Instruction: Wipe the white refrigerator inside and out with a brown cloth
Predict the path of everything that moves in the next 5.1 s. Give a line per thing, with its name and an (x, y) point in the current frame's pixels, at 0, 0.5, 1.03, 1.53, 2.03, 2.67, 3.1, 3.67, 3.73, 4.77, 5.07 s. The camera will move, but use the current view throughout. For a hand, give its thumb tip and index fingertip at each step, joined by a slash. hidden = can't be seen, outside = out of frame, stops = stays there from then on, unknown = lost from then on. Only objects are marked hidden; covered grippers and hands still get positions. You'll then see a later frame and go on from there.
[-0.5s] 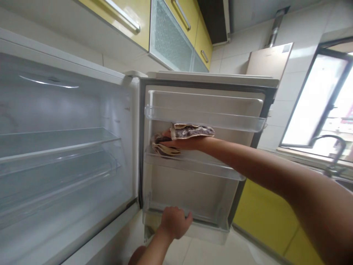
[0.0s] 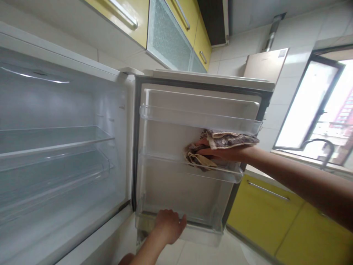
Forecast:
brown patterned cloth: hidden (172, 140) (181, 154) (181, 155) (208, 150) (187, 154) (173, 157) (198, 158) (184, 158) (175, 158) (206, 159)
left hand: (186, 214)/(176, 224) (171, 197)/(175, 193) (160, 160)/(158, 156) (159, 160)/(158, 156) (158, 161)/(156, 155) (156, 161)/(155, 146) (155, 161)/(154, 148) (156, 162)/(155, 151) (156, 161)/(155, 150) (154, 161)/(154, 149) (155, 162)/(154, 153)

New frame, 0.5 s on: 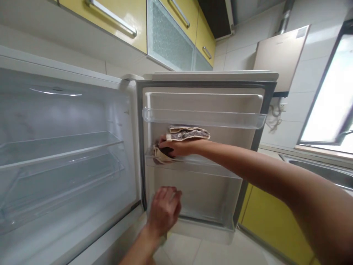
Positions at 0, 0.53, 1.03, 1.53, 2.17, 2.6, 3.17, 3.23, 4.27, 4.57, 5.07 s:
brown patterned cloth: (175, 141) (184, 155) (185, 156) (213, 149) (191, 155) (177, 158) (203, 159) (188, 159) (179, 159) (211, 159) (188, 161)
left hand: (177, 198)/(181, 194) (163, 161)/(161, 157) (162, 161)/(161, 157) (161, 162)/(159, 157) (159, 163)/(158, 148) (158, 163)/(157, 149) (159, 163)/(158, 152) (159, 163)/(158, 152) (157, 162)/(157, 151) (158, 164)/(158, 154) (158, 163)/(157, 151)
right hand: (168, 154)/(159, 153) (184, 158)/(172, 159) (182, 154)/(176, 157) (212, 148)/(202, 154) unknown

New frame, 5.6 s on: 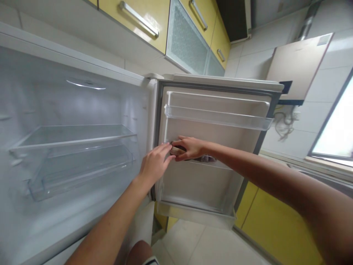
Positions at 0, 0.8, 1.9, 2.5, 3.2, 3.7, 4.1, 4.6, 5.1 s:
brown patterned cloth: (188, 153) (183, 152) (195, 169) (216, 170) (177, 182) (174, 180) (176, 186) (178, 193) (300, 193)
left hand: (173, 156)/(173, 146) (174, 156)/(174, 145) (174, 155)/(173, 148) (176, 158)/(174, 151) (188, 155)/(181, 157) (186, 149)/(178, 159) (184, 147)/(178, 160) (183, 149)/(176, 159) (186, 155)/(174, 161)
right hand: (176, 162)/(175, 151) (177, 162)/(175, 150) (187, 193)/(181, 194) (212, 179)/(206, 172) (197, 169)/(200, 162) (195, 169)/(196, 160) unknown

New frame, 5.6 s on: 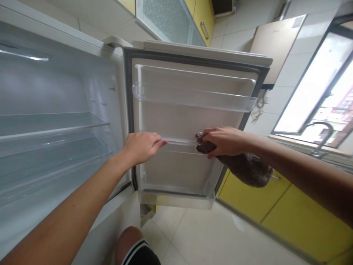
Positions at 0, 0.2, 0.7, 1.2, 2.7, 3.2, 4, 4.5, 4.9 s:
brown patterned cloth: (240, 161) (209, 159) (205, 156) (239, 154) (230, 140) (227, 137) (238, 151) (236, 148) (189, 139)
left hand: (166, 141)/(156, 147) (166, 140)/(156, 146) (169, 139)/(161, 143) (170, 138)/(161, 143) (169, 139)/(160, 144) (169, 138)/(161, 144) (169, 139)/(162, 144) (169, 139)/(162, 145) (164, 147)/(162, 138)
right hand: (206, 160)/(206, 147) (183, 152)/(186, 144) (180, 152)/(182, 142) (207, 151)/(206, 141) (226, 125)/(232, 125) (220, 124)/(232, 118) (217, 135)/(213, 135) (211, 139)/(210, 139) (166, 138)/(157, 136)

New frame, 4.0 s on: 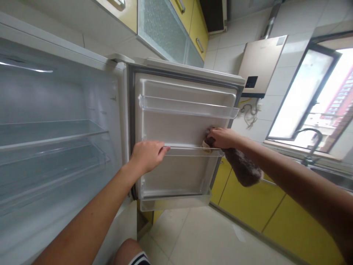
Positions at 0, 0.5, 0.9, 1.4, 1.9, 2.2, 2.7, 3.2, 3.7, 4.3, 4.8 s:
brown patterned cloth: (234, 158) (232, 156) (188, 147) (192, 149) (190, 146) (158, 138) (206, 138) (180, 134) (177, 131) (187, 145) (174, 156)
white refrigerator door: (182, 138) (181, 137) (183, 138) (186, 142) (187, 142) (189, 143) (185, 140) (181, 139) (184, 140) (185, 140) (188, 139)
left hand: (168, 147)/(161, 153) (168, 147)/(161, 153) (163, 156)/(161, 146) (148, 150)/(146, 147) (147, 151)/(146, 146) (146, 151)/(144, 147) (146, 145)/(144, 136) (169, 101)/(161, 107) (169, 101)/(158, 108) (166, 102)/(161, 106) (154, 146)/(149, 127)
right hand: (215, 143)/(211, 143) (209, 147)/(207, 147) (165, 147)/(156, 145) (177, 145)/(165, 150) (170, 137)/(162, 138) (150, 133)/(143, 128) (204, 134)/(201, 126) (181, 131)/(175, 118) (187, 120)/(187, 117) (201, 123)/(198, 118) (159, 142)/(162, 145)

